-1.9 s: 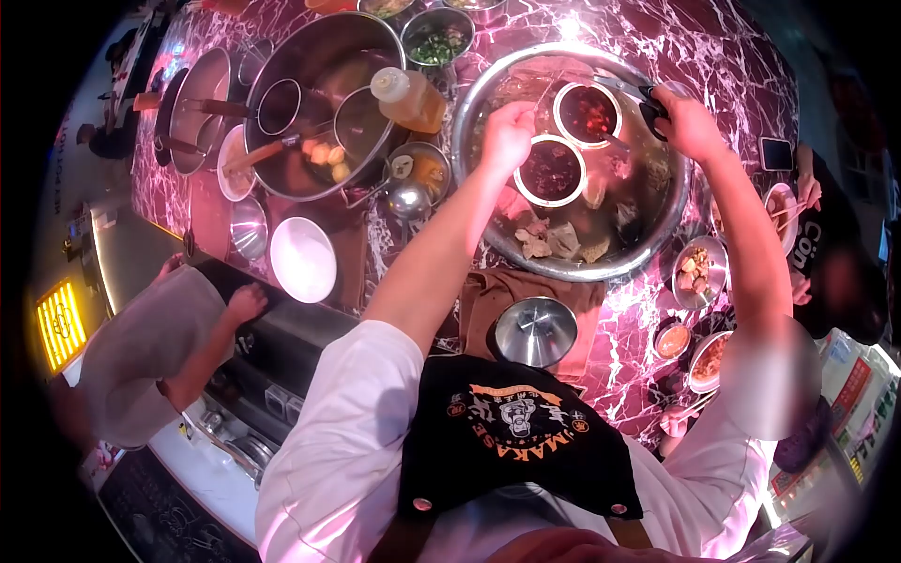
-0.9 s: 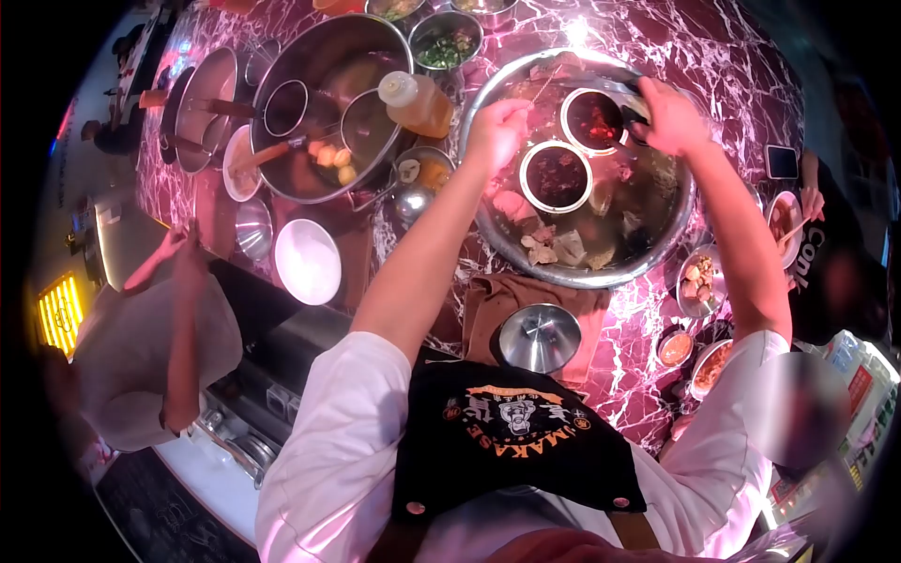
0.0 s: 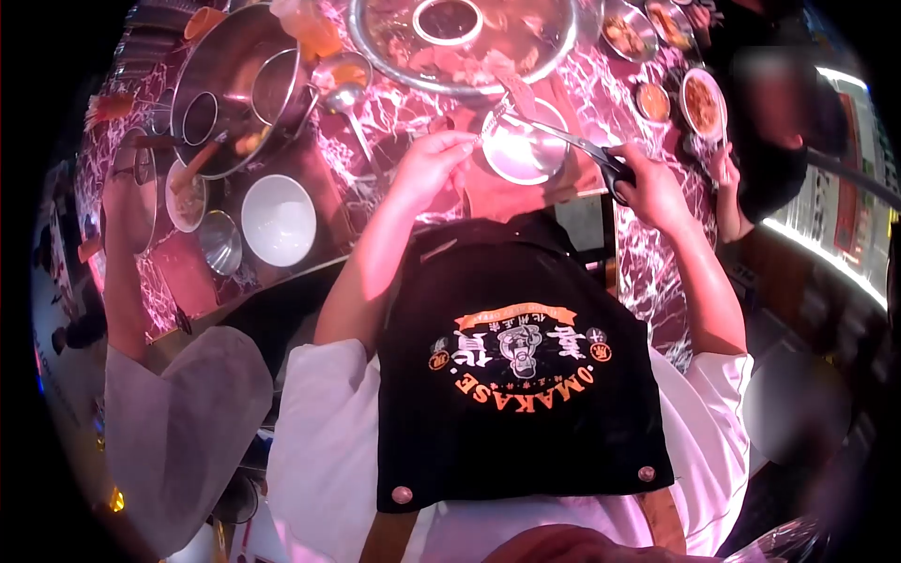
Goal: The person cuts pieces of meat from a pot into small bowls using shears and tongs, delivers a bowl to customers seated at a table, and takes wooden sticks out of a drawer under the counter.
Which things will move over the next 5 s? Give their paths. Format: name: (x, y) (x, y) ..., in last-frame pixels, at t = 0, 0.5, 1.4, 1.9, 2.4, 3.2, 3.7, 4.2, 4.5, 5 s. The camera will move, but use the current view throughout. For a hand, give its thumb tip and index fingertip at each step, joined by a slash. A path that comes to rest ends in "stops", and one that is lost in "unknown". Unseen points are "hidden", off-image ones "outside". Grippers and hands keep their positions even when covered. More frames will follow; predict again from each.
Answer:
black-handled kitchen shears: (591, 152) (582, 191) (577, 164) outside outside outside outside (580, 122) (584, 190) (573, 199)
thin metal tongs: (493, 118) (485, 164) (455, 201) outside outside outside outside (484, 117) (501, 163) (501, 179)
left hand: (468, 145)/(479, 143) (470, 183)/(479, 181) (441, 202)/(444, 198) (376, 3)/(376, 2) outside outside outside (466, 142)/(470, 133) (486, 186)/(493, 180) (488, 201)/(496, 197)
right hand: (622, 186)/(618, 151) (614, 225)/(616, 192) (611, 187)/(608, 167) outside outside outside outside (614, 155)/(609, 118) (609, 230)/(619, 192) (588, 235)/(603, 200)

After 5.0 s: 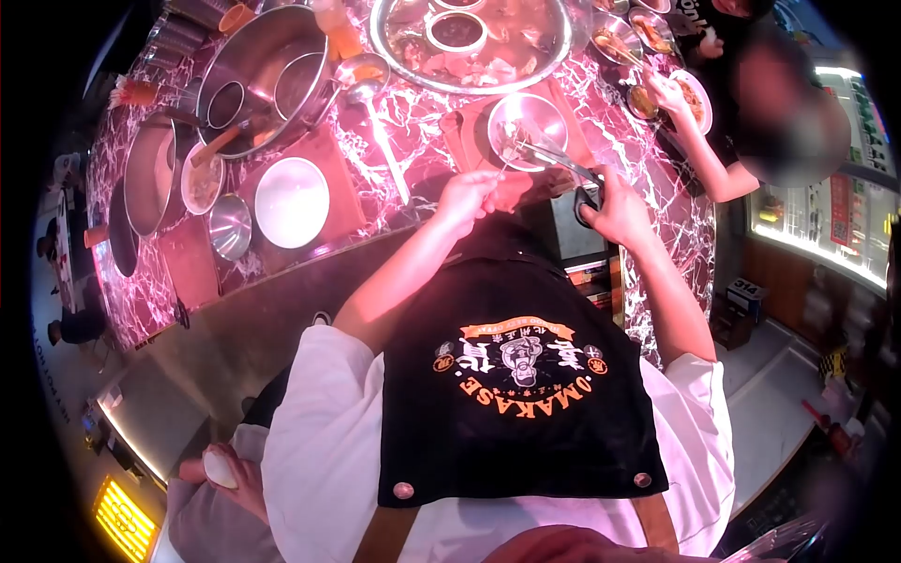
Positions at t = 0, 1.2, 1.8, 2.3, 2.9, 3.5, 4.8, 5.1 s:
black-handled kitchen shears: (574, 172) (579, 136) (525, 125) stops
thin metal tongs: (507, 156) (453, 126) (447, 159) hidden hidden hidden hidden hidden
small steel bowl: (528, 132) (528, 132) (528, 132) (528, 132) (528, 132) (473, 98) (424, 87) (414, 86)
long steel ladle: (377, 127) (377, 127) (377, 127) (387, 108) (491, 59) (505, 35) (493, 43) (489, 39)
left hand: (494, 182)/(502, 180) (454, 156)/(453, 153) (388, 175)/(387, 178) (366, 168)/(366, 160) (447, 135)/(438, 120) (443, 115)/(447, 101) (400, 107)/(401, 95) (391, 108)/(390, 96)
right hand: (591, 207)/(602, 174) (597, 168)/(602, 140) (475, 149)/(470, 130) (416, 129)/(415, 108) (482, 49)/(476, 52) (521, 42)/(508, 43) (499, 53)/(494, 44) (492, 48)/(480, 45)

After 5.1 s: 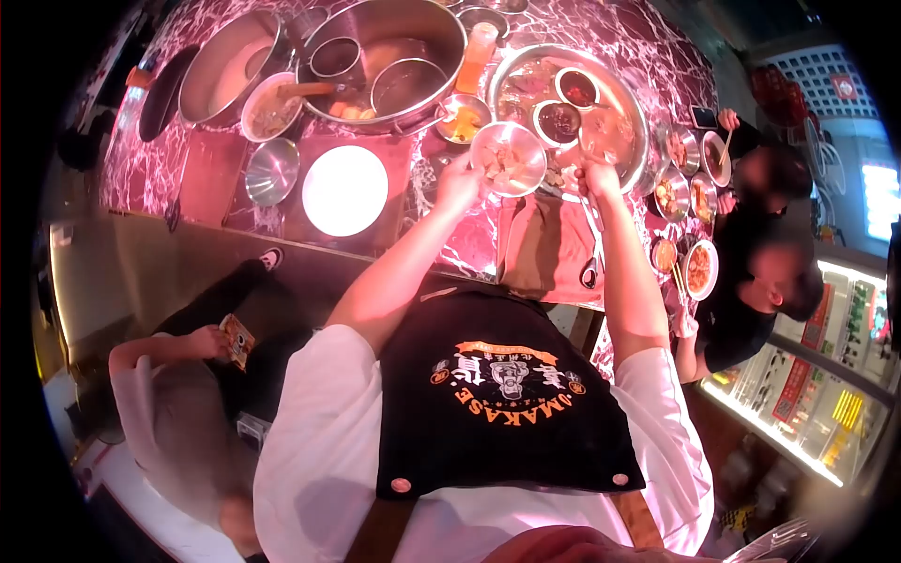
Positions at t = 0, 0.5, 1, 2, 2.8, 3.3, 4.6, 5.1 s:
small steel bowl: (508, 159) (519, 144) (496, 167) (264, 394) (137, 356) (91, 298) hidden hidden
long steel ladle: (579, 146) (549, 168) (561, 228) hidden hidden hidden hidden hidden
left hand: (481, 167)/(484, 155) (493, 156)/(501, 147) (465, 181)/(471, 169) (269, 419)/(261, 407) (140, 374)/(139, 366) (90, 312)/(90, 305) (80, 176)/(82, 177) (90, 167)/(92, 167)
right hand: (583, 163)/(574, 153) (574, 200)/(564, 188) (543, 225)/(543, 197) (309, 336)/(319, 332) (159, 379)/(163, 372) (96, 296)/(98, 297) unknown

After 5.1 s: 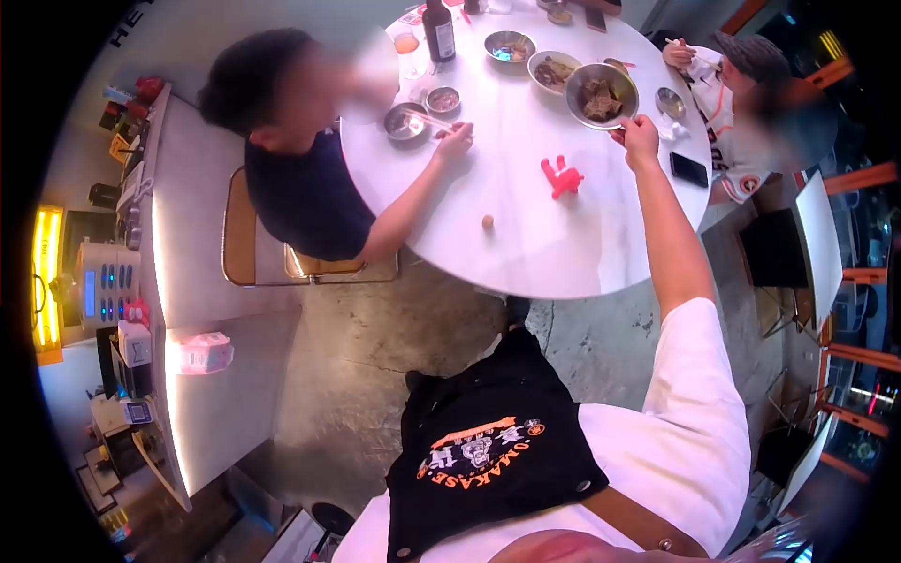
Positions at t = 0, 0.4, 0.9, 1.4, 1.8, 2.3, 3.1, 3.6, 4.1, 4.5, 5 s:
small steel bowl: (601, 96) (580, 60) (568, 58) (579, 52) (643, 148) (567, 557) outside stops
left hand: (393, 453)/(396, 455) (445, 450)/(448, 451) (458, 451)/(460, 452) (449, 447)/(451, 447) (402, 392)/(402, 390) (416, 405)/(413, 397) (445, 545)/(443, 538) outside outside outside outside
right hand: (622, 117)/(626, 123) (604, 68)/(607, 73) (590, 62)/(592, 60) (597, 60)/(598, 58) (637, 178)/(637, 175) outside outside outside outside outside outside

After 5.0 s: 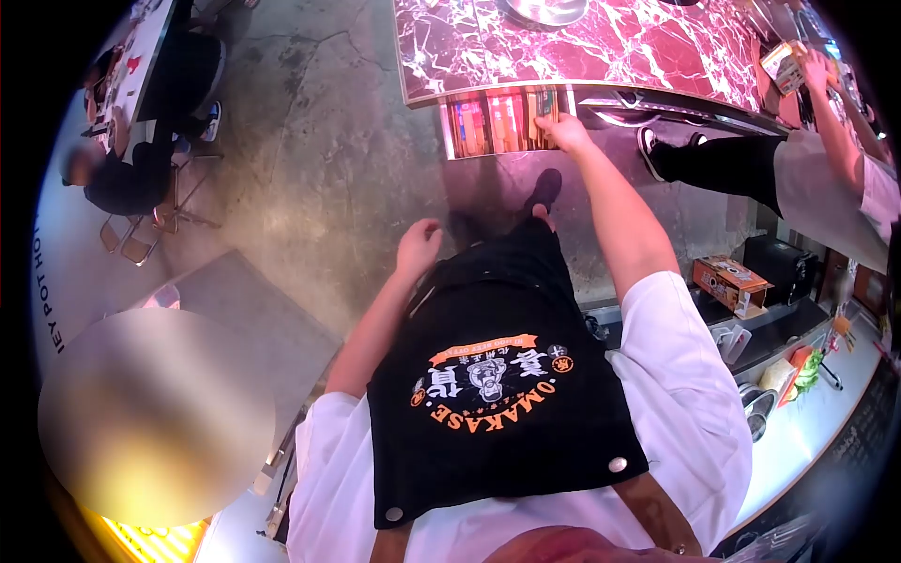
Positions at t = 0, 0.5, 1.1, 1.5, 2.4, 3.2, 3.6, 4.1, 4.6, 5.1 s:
bunch of wooden sticks with green-white labels: (546, 113) (567, 123) (662, 113) outside outside outside outside stops
bunch of wooden sticks with blue labels: (458, 127) hidden hidden hidden hidden hidden hidden (459, 121) (476, 143) (471, 152)
left hand: (441, 232)/(438, 223) (561, 122)/(559, 129) (555, 104)/(549, 105) (401, 232)/(401, 229) (541, 266)/(537, 262) (484, 139)/(482, 140) (487, 123)/(488, 125) (495, 123)/(489, 132) (483, 163)/(491, 169) (473, 178)/(494, 181)
right hand: (535, 119)/(545, 124) (560, 131)/(561, 140) (705, 150)/(706, 164) outside outside outside outside (641, 99)/(633, 96) (511, 157)/(510, 157) (495, 161)/(495, 168)

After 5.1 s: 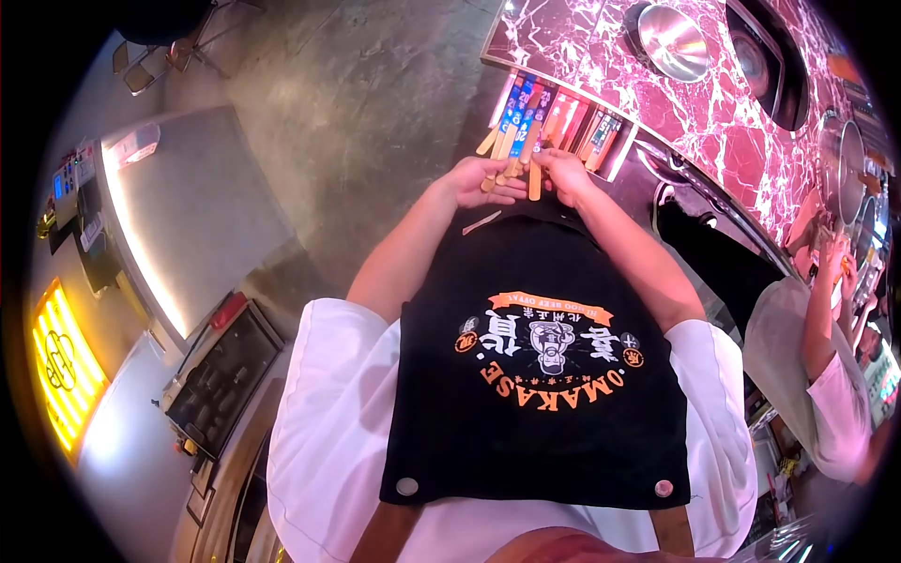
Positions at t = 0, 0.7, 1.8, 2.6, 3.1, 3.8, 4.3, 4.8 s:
bunch of wooden sticks with blue labels: (517, 132) (522, 125) (535, 99) (530, 107) hidden hidden (511, 150) (521, 146)
left hand: (506, 159)/(523, 171) (497, 141)/(500, 143) (539, 104)/(532, 105) (528, 105)/(521, 111) (543, 100)/(530, 105) (533, 110)/(527, 115) (524, 169)/(522, 167) (532, 172)/(533, 174)
right hand: (535, 154)/(531, 160) (528, 166)/(528, 167) (536, 114)/(530, 110) (597, 157)/(590, 149) (610, 169)/(603, 161) (599, 164)/(594, 155) (570, 152)/(563, 154) (515, 144)/(521, 151)

